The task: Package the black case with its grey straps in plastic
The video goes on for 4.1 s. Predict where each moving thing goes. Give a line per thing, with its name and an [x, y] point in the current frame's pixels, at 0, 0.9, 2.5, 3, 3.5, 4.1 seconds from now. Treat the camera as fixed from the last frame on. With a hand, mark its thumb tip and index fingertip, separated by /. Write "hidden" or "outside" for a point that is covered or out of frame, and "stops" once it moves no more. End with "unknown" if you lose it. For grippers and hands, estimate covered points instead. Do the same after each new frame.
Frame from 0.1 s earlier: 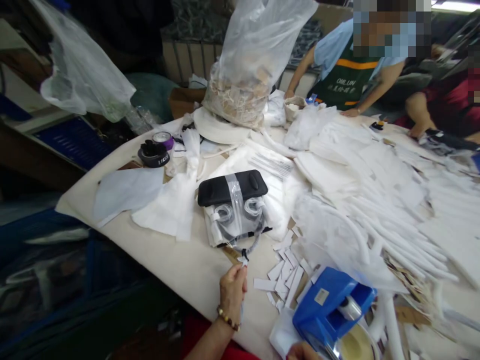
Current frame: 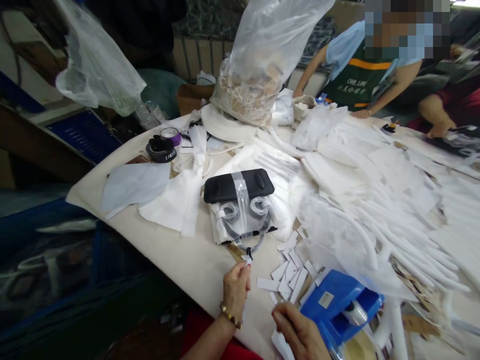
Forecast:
left hand: [250, 265]/[251, 274] [243, 270]/[243, 259] [249, 261]/[249, 277] [243, 266]/[249, 267] [243, 269]/[249, 270] [242, 267]/[244, 279]

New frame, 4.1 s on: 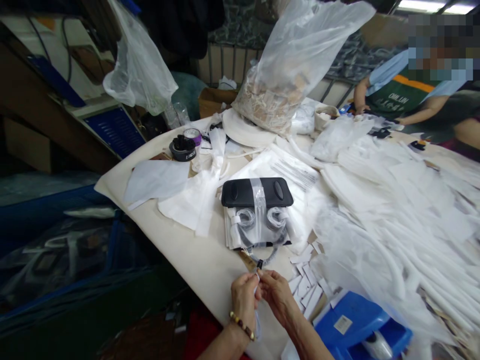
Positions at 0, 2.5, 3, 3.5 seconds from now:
black case with grey straps: [257, 210] [253, 225] [246, 231] [246, 233]
left hand: [257, 275]/[258, 287] [232, 203]/[230, 198] [225, 215]/[225, 210] [226, 216]/[226, 210]
right hand: [259, 268]/[261, 279] [293, 235]/[297, 235] [275, 248]/[276, 252] unknown

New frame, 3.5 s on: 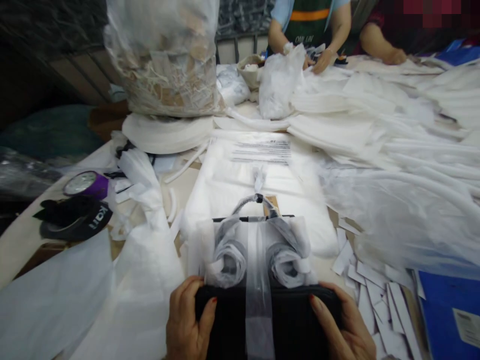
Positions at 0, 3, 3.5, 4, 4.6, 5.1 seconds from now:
black case with grey straps: [259, 300] [294, 260] [289, 263] [279, 263] [295, 249] [303, 245]
left hand: [208, 300]/[204, 283] outside/[197, 297] outside/[199, 305] [207, 279]/[203, 275] [207, 286]/[207, 284] [218, 288]/[216, 293]

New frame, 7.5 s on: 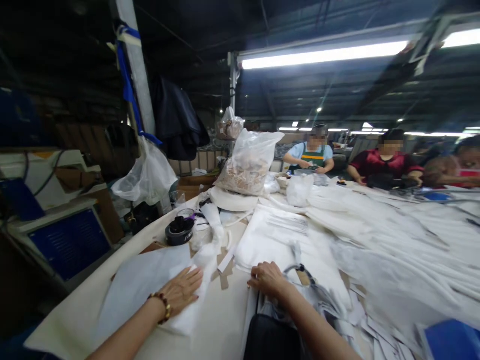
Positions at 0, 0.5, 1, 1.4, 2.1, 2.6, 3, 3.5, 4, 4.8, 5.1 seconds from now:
black case with grey straps: [285, 330] [293, 323] [293, 323] [293, 323] [297, 309] [305, 307] [315, 302] [333, 291] stops
stack of thin white wrapping sheets: [191, 290] [198, 261] stops
large translucent plastic bag: [390, 280] [390, 280] [390, 280] [390, 280] [390, 280] [390, 280] [390, 280] [378, 294] [368, 274] [357, 272] [361, 272]
left hand: [192, 297]/[204, 283] [250, 277]/[254, 271] [264, 262]/[267, 256] [287, 266]/[291, 265] [309, 264]/[304, 264] [310, 269]/[305, 265] [307, 268]/[299, 267] [306, 260]/[294, 259] [395, 287]/[370, 263] [371, 253]/[366, 257] [375, 249]/[370, 254]

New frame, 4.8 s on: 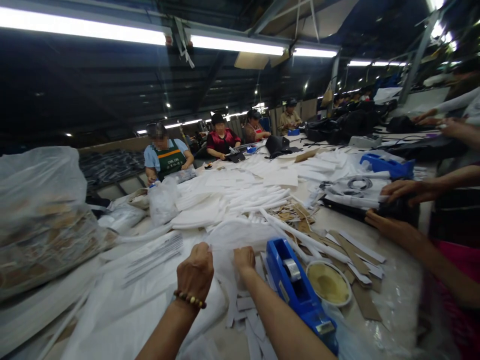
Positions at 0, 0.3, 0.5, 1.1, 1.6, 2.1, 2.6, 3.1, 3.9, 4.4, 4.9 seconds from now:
small clear plastic bag: hidden hidden hidden [242, 285] [234, 266] [161, 341] outside outside outside outside outside
left hand: [205, 250]/[206, 256] [207, 243]/[208, 249] [207, 244]/[210, 248] [226, 290]/[228, 256] [200, 252]/[202, 269] [141, 329]/outside outside outside outside outside outside
right hand: [234, 246]/[239, 245] [237, 237]/[242, 236] [241, 241]/[243, 246] [248, 276]/[260, 273] [249, 261]/[255, 263] [229, 246]/[231, 248] outside outside [130, 336]/[138, 342] outside outside

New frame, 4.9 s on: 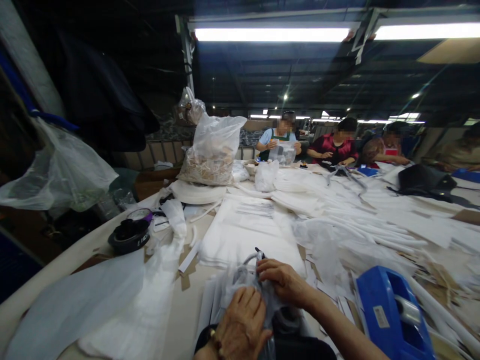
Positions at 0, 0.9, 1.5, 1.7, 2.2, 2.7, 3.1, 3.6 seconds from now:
black case with grey straps: [261, 328] [258, 310] [258, 313] [260, 314] [258, 309] stops
left hand: [273, 327]/[268, 300] [272, 329]/[268, 309] [258, 306]/[265, 307] [263, 312]/[265, 310] [232, 243]/[235, 244] [249, 259]/[248, 247] [253, 251]/[251, 245] [263, 256]/[259, 245]
right hand: [271, 278]/[258, 280] [259, 263]/[260, 258] [253, 260]/[255, 259] [259, 251]/[255, 251] [264, 255]/[261, 260] [266, 253]/[262, 255] [267, 250]/[263, 251] [266, 250]/[264, 251]

